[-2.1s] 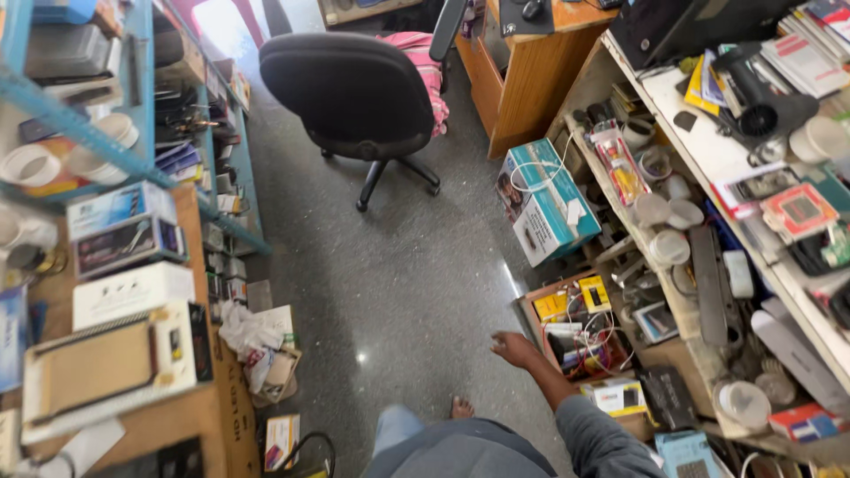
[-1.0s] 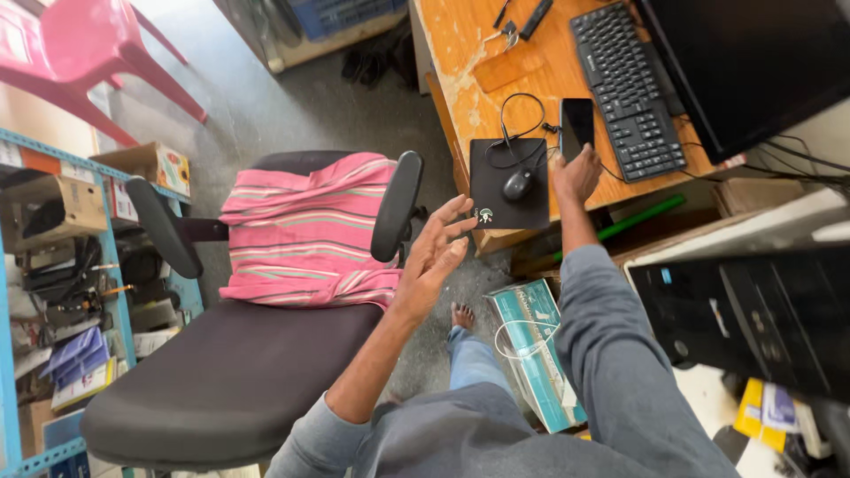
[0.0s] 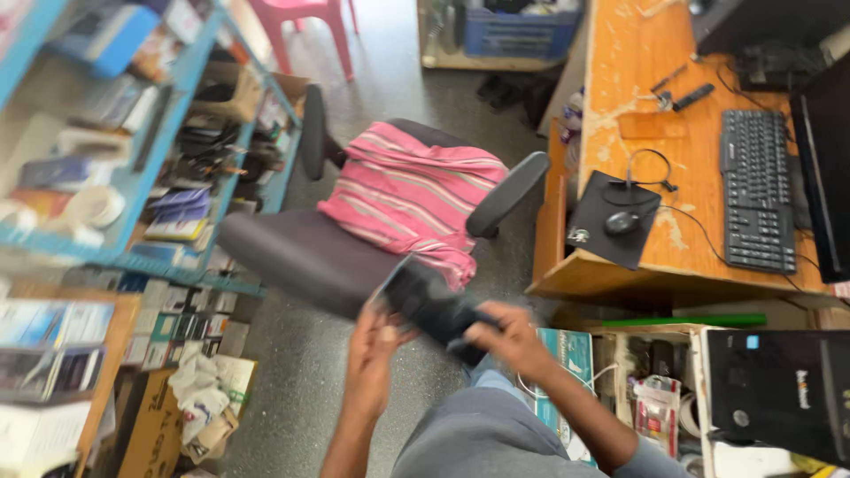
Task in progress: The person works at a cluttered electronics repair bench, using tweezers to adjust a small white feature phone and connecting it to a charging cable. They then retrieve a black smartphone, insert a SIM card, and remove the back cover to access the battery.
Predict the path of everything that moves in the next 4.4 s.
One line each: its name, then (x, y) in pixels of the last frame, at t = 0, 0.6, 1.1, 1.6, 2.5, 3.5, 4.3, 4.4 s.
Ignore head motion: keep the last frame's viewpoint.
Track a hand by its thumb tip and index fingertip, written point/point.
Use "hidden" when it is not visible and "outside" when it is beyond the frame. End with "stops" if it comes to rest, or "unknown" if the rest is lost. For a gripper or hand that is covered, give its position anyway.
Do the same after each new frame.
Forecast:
black smartphone with blue back: (436, 311) outside outside outside outside outside outside outside
left hand: (393, 326)/(390, 292) outside outside outside outside outside outside outside
right hand: (473, 331)/(469, 325) outside outside outside outside outside outside outside

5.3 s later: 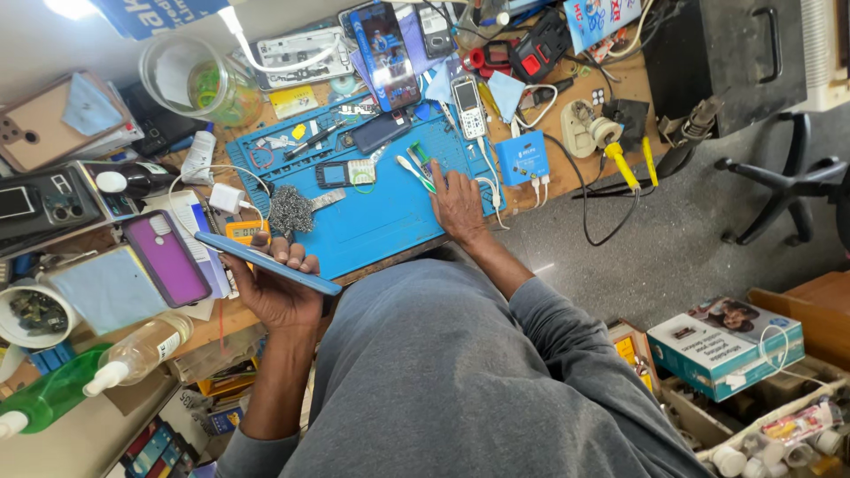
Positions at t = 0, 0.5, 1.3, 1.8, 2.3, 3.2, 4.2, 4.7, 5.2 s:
black smartphone with blue back: (268, 263) (279, 263) (331, 215) (382, 228) stops
white feature phone: (469, 108) (469, 108) (469, 108) (469, 108) (469, 108) (469, 108) (461, 79) (523, 68) (459, 165)
green and white toothbrush: (417, 174) (469, 145) (479, 153) stops
cream plastic armchair: (353, 400) (353, 400) (353, 400) (353, 400) (353, 400) (404, 279) (406, 287) stops
left hand: (222, 260)/(264, 236) (234, 258)/(275, 235) (308, 214)/(306, 196) (372, 223)/(369, 225) (353, 311)/(356, 301) (324, 320)/(311, 321) (368, 250)/(359, 242) (417, 257)/(418, 243) (458, 166)/(462, 154)
right hand: (427, 190)/(430, 149) (461, 150)/(466, 132) (444, 163)/(448, 168) (443, 167)/(442, 164) (493, 288)/(499, 277) (506, 279)/(510, 279) (476, 76)/(476, 66) (516, 78)/(529, 58) (486, 189)/(496, 174)

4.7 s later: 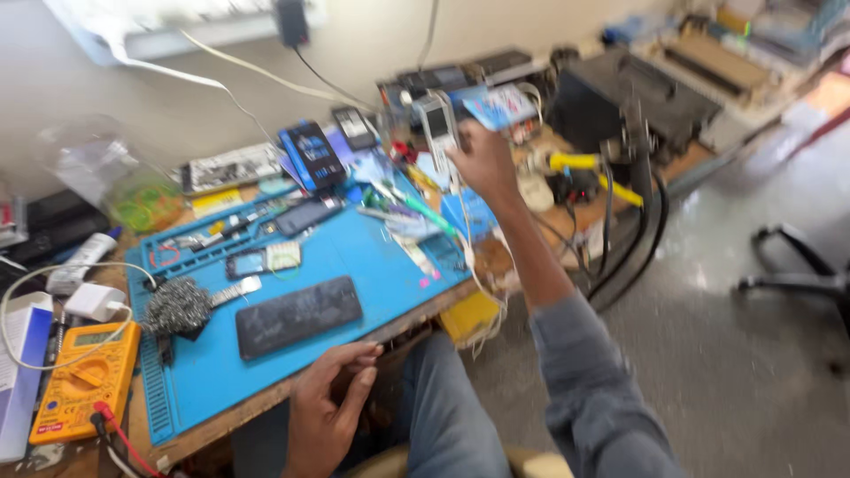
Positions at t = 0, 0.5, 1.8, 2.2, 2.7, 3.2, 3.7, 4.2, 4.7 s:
black smartphone with blue back: (299, 317) (299, 317) (299, 317) (305, 313) (278, 279) (309, 298) (295, 299) (284, 298) (295, 287)
white feature phone: (440, 135) (402, 234) (359, 227) (348, 231) stops
white multi-head charging cable: (473, 266) (473, 266) (452, 351) (459, 374) (405, 384) (377, 340) (377, 340) (374, 348) (372, 376)
left hand: (369, 369)/(368, 346) (405, 244)/(409, 235) (367, 234)/(359, 228) (310, 332)/(303, 287) (277, 279)/(281, 268) (298, 304)/(307, 295) (288, 307)/(276, 290) (292, 311)/(251, 298) (274, 296)/(270, 273)
right hand: (439, 150)/(445, 134) (442, 255)/(450, 238) (462, 345)/(454, 327) (466, 358)/(461, 342) (404, 365)/(399, 346) (354, 339)/(355, 318) (354, 335)/(357, 317) (358, 338)/(362, 323) (376, 350)/(378, 314)

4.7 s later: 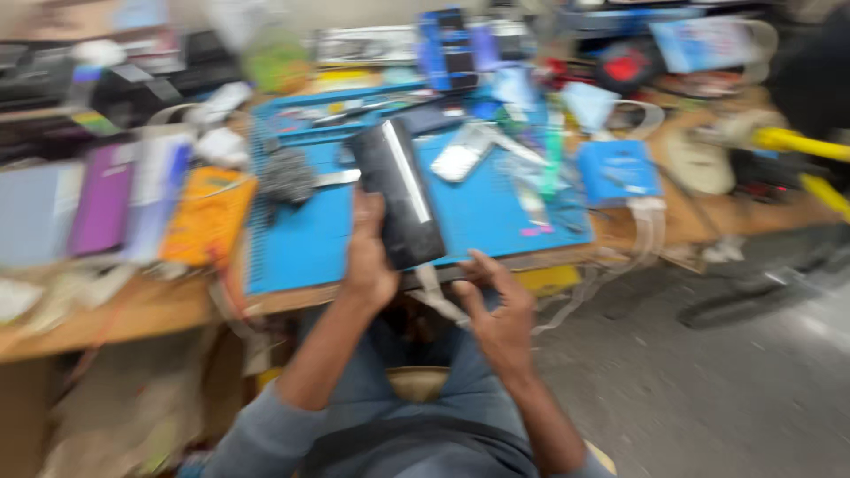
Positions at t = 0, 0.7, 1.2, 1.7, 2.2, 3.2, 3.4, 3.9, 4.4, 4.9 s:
black smartphone with blue back: (397, 194) (413, 198) (397, 191) (306, 148) (367, 230) (354, 231) stops
white feature phone: (462, 151) (462, 151) (462, 151) (462, 151) (462, 151) (472, 165) (476, 176) (461, 194) (460, 194) (456, 188)
white multi-head charging cable: (442, 300) (442, 300) (447, 296) (446, 345) (520, 329) (522, 252) (527, 249) (518, 246) (522, 253) (526, 259)
left hand: (372, 195)/(373, 170) (394, 197)/(404, 172) (387, 196)/(383, 170) (317, 161)/(301, 140) (364, 227)/(362, 196) (481, 181)/(483, 172) (484, 191)/(488, 179) (459, 202)/(465, 198) (464, 206)/(465, 196) (478, 215)/(463, 185)
right hand: (455, 282)/(468, 248) (445, 256)/(446, 238) (437, 263)/(443, 244) (464, 314)/(449, 323) (535, 300)/(531, 285) (503, 234)/(514, 219) (505, 230)/(517, 214) (494, 232)/(504, 212) (497, 236)/(507, 217) (505, 244)/(515, 225)

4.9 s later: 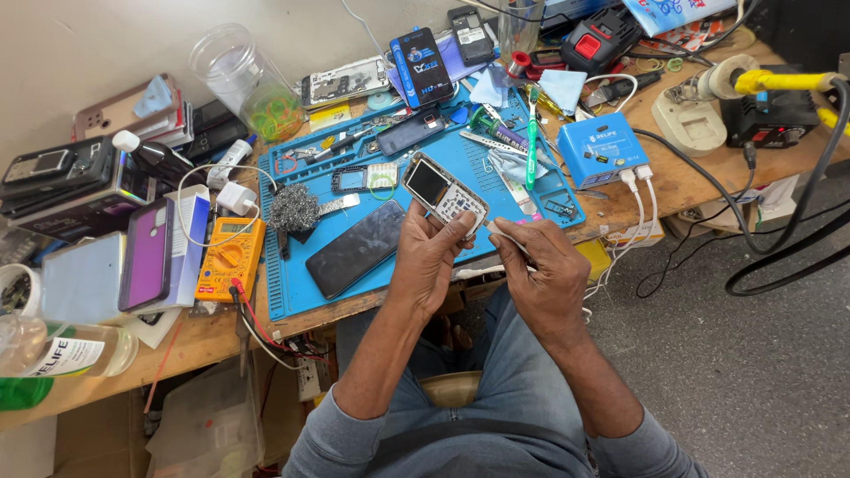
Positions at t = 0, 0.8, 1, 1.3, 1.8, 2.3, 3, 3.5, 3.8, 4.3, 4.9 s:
black smartphone with blue back: (357, 250) (357, 250) (357, 250) (357, 250) (357, 250) (357, 250) (372, 243) stops
white feature phone: (444, 194) (447, 205) (444, 208) (449, 209) (453, 210) (458, 224) (471, 180) stops
white multi-head charging cable: (513, 248) (512, 253) (511, 257) (518, 259) (516, 267) (509, 271) (499, 247) (487, 267) stops
thin SIM ejector pin: hidden hidden hidden hidden hidden hidden hidden hidden hidden (507, 148) (434, 192)
left hand: (466, 215)/(451, 189) (470, 220)/(457, 203) (470, 223)/(454, 203) (481, 230)/(466, 209) (485, 235)/(479, 223) (486, 248)/(482, 238) (388, 263)/(358, 215) (382, 238)/(375, 217) (384, 244)/(377, 221) (376, 250)/(359, 224) (379, 250)/(362, 225)
right hand: (493, 237)/(498, 218) (497, 242)/(503, 225) (498, 246)/(501, 228) (502, 249)/(507, 232) (501, 255)/(508, 237) (507, 267)/(503, 258) (497, 194)/(501, 178) (513, 166)/(512, 165) (518, 164)/(525, 164) (508, 155)/(511, 151) (445, 208)/(439, 198)

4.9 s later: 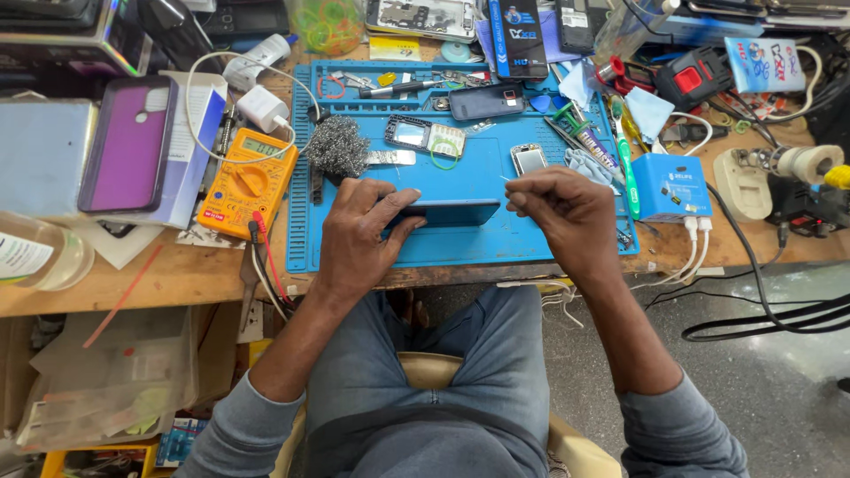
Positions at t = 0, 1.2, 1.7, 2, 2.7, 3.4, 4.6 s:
black smartphone with blue back: (436, 212) (430, 213) (426, 214) (434, 213) (416, 157) (415, 166) (391, 166)
small SIM card tray: hidden hidden hidden hidden hidden (453, 209) (474, 198)
thin SIM ejector pin: (505, 179) (462, 199) (460, 201) (513, 207) hidden hidden hidden
left hand: (421, 223)/(415, 191) (423, 223)/(417, 191) (424, 222)/(417, 192) (419, 218)/(419, 184) (425, 166)/(408, 133) (421, 176)/(408, 145) (393, 169)/(388, 136)
right hand: (510, 200)/(508, 188) (470, 200)/(464, 190) (474, 202)/(470, 195) (517, 203)/(513, 195) (460, 212)/(455, 202) (456, 212)/(451, 201) (488, 188)/(478, 183)

